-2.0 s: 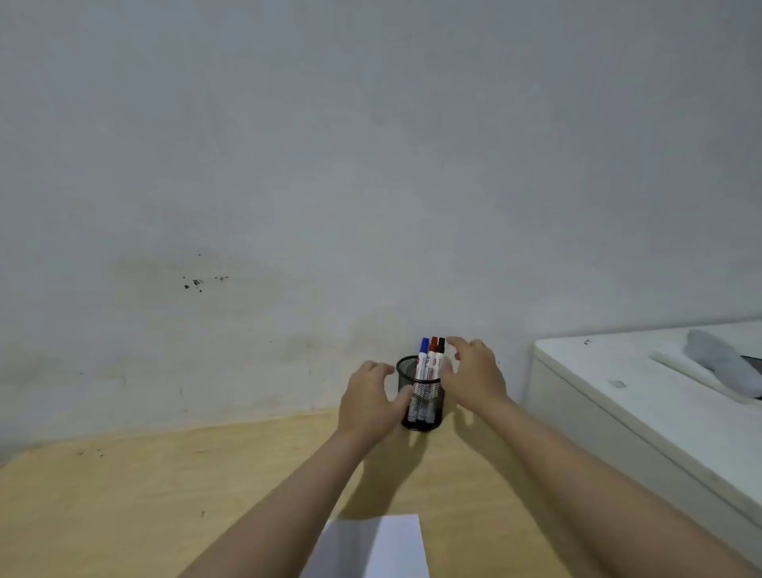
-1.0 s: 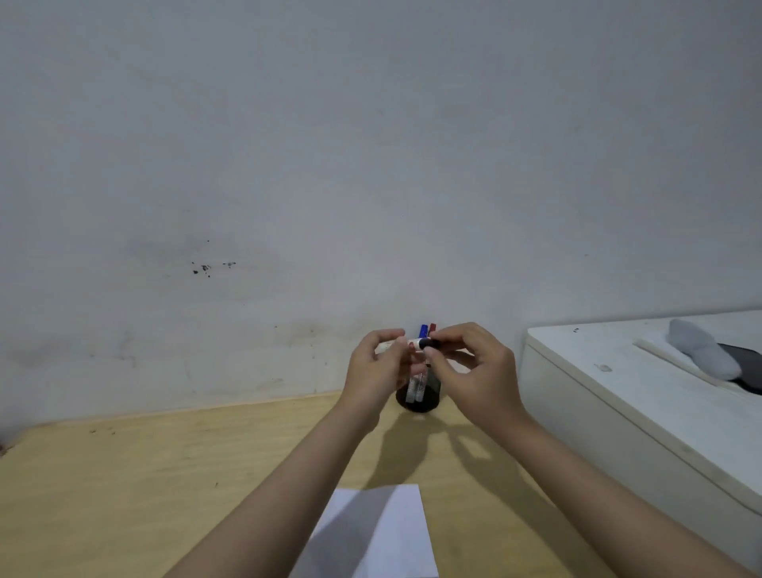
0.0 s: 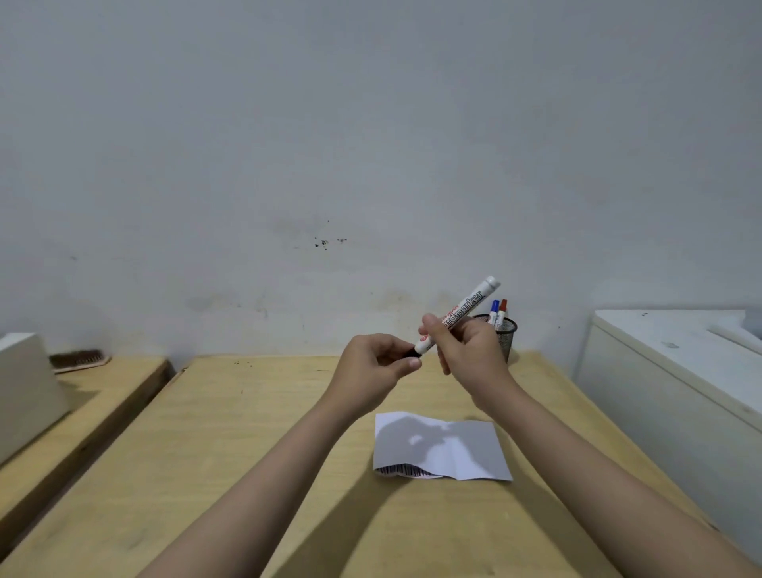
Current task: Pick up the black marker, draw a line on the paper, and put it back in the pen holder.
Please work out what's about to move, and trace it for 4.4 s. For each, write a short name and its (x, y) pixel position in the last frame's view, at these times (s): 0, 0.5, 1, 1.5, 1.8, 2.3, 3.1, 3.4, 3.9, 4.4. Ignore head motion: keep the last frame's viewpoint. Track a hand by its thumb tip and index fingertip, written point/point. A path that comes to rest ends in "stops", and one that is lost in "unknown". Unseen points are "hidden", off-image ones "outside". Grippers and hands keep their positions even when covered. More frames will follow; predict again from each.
black marker: (456, 316) (489, 334) (483, 360) (464, 375) (434, 383) (417, 402) (413, 403) (427, 398) (451, 384) (482, 372)
black marker cap: (412, 354) (445, 365) (374, 397) (376, 398) (376, 398) (376, 398) (376, 398) (376, 398) (374, 398) (417, 363)
left hand: (417, 362)/(420, 354) (438, 369)/(443, 372) (367, 395)/(375, 386) (372, 402)/(377, 393) (388, 443)/(382, 435) (381, 443)/(383, 442) (382, 446)/(382, 441) (384, 446)/(382, 441) (383, 396)/(386, 395) (414, 364)/(416, 357)
right hand: (427, 313)/(420, 334) (465, 329)/(454, 346) (462, 355)/(454, 370) (423, 366)/(434, 376) (397, 370)/(408, 386) (386, 393)/(398, 411) (385, 402)/(397, 415) (395, 387)/(405, 402) (424, 367)/(423, 369) (444, 368)/(449, 363)

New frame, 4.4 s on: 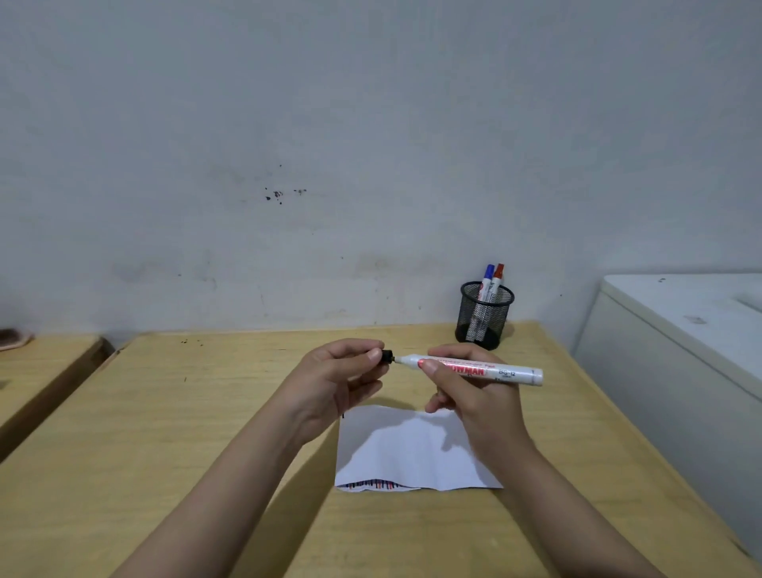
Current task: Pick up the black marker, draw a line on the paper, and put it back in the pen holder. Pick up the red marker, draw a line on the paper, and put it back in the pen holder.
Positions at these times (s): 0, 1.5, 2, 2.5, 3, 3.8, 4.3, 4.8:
black marker: (469, 368) (527, 268) (509, 271) (500, 288) (492, 304) stops
red marker: (491, 301) (491, 301) (491, 301) (495, 296) (486, 287) (450, 411) (449, 408) (473, 404)
black marker cap: (386, 356) (525, 234) (516, 246) (506, 259) (498, 271) stops
red marker cap: (499, 271) (499, 271) (499, 271) (501, 271) (500, 280) (404, 480) (390, 459) (317, 394)
left hand: (381, 359)/(385, 349) (468, 277)/(459, 270) (480, 290)/(467, 290) (480, 292)/(467, 289) (476, 288)/(480, 297) (430, 446)/(416, 427) (394, 467)/(400, 476) (318, 404)/(322, 390)
right hand: (421, 365)/(427, 359) (519, 270)/(526, 210) (511, 263)/(514, 238) (500, 280)/(502, 263) (501, 282)/(501, 272) (445, 390)/(442, 407) (425, 408)/(415, 430) (451, 396)/(440, 412)

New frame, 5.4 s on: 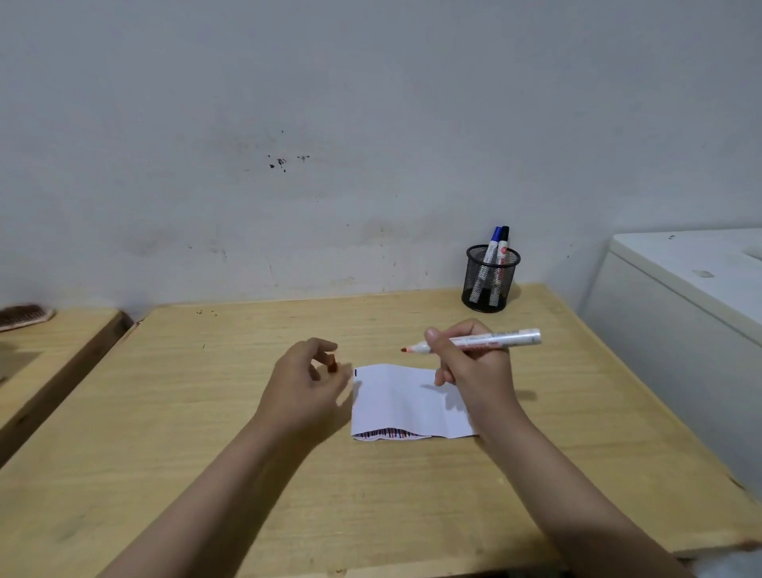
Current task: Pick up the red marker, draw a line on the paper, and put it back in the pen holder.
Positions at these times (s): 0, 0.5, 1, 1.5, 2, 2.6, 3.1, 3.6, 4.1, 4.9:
red marker: (473, 342) (389, 336) (398, 349) (395, 351) (395, 350) (416, 334) (461, 337) (476, 343) (445, 313) (555, 190)
red marker cap: (332, 364) (332, 364) (332, 364) (332, 364) (332, 364) (352, 349) (376, 331) (397, 343) (399, 316) (567, 167)
left hand: (351, 372)/(341, 350) (376, 427)/(363, 406) (374, 427)/(360, 408) (372, 425)/(356, 411) (372, 424)/(357, 412) (332, 357)/(343, 359) (373, 340)/(372, 331) (392, 350)/(393, 340) (397, 321)/(402, 314) (471, 236)/(464, 230)
right hand: (427, 333)/(443, 346) (357, 329)/(365, 344) (364, 346)/(378, 362) (362, 351)/(374, 364) (364, 353)/(376, 366) (393, 320)/(390, 334) (428, 324)/(428, 339) (424, 334)/(426, 347) (391, 352)/(407, 359) (548, 198)/(577, 161)

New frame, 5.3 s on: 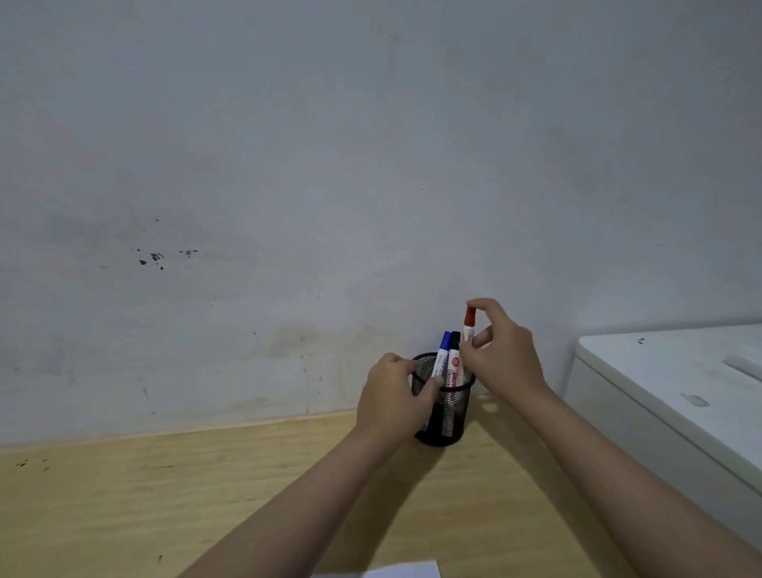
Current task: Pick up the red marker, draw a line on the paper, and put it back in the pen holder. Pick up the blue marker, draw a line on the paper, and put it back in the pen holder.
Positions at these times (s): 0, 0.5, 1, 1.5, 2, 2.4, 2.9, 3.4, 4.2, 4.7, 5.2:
red marker: (467, 352) (447, 393) stops
blue marker: (437, 373) (438, 372) (428, 360) (300, 455) (330, 541) (358, 530) (429, 528) (394, 530) (314, 546) (308, 546) (306, 542)
red marker cap: (470, 316) (465, 326) (460, 335) (456, 344) stops
blue marker cap: (446, 340) (448, 341) (439, 339) (277, 555) outside outside (182, 555) (207, 564) (194, 576) stops
left hand: (438, 371)/(420, 361) (439, 373)/(421, 361) (413, 370)/(422, 377) (296, 456)/(301, 431) outside outside (186, 567)/(206, 525) outside/(213, 525) outside outside outside
right hand: (467, 342)/(464, 306) (448, 349)/(454, 334) (439, 348)/(433, 332) (355, 516)/(333, 503) (337, 516)/(338, 520) (301, 553)/outside (392, 521)/(372, 554) (347, 548)/(343, 565) (243, 549)/(272, 567) (244, 555)/(268, 575) (251, 573)/outside

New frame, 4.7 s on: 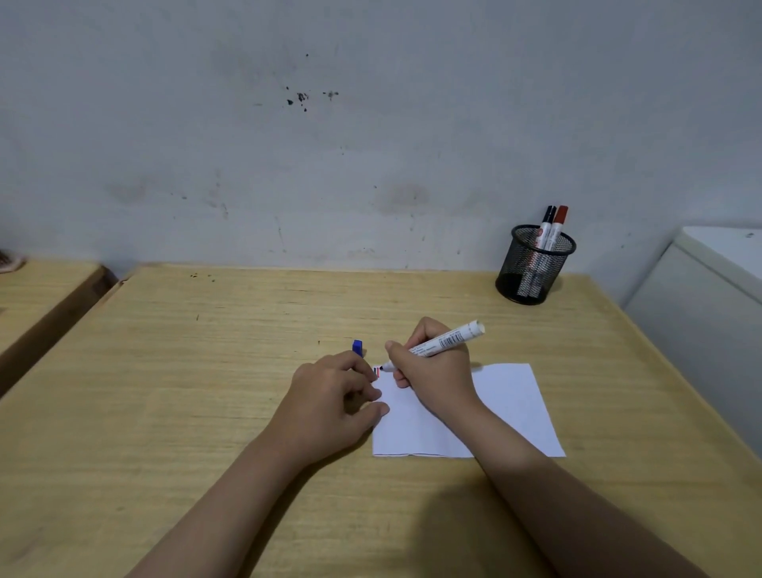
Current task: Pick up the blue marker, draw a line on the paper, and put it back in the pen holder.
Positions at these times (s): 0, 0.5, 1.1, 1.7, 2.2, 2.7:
blue marker: (433, 346) (431, 344) (448, 341) (488, 348) (511, 361) (533, 297)
blue marker cap: (357, 348) (357, 348) (357, 350) (376, 329) (418, 343) (452, 276)
left hand: (388, 404)/(380, 402) (384, 403)/(376, 405) (359, 362)/(360, 342) (376, 331)/(378, 318) (425, 350)/(428, 331) (476, 276)/(474, 264)
right hand: (390, 343)/(412, 354) (393, 356)/(413, 357) (414, 325)/(421, 335) (457, 334)/(452, 340) (468, 350)/(469, 352) (497, 330)/(502, 345)

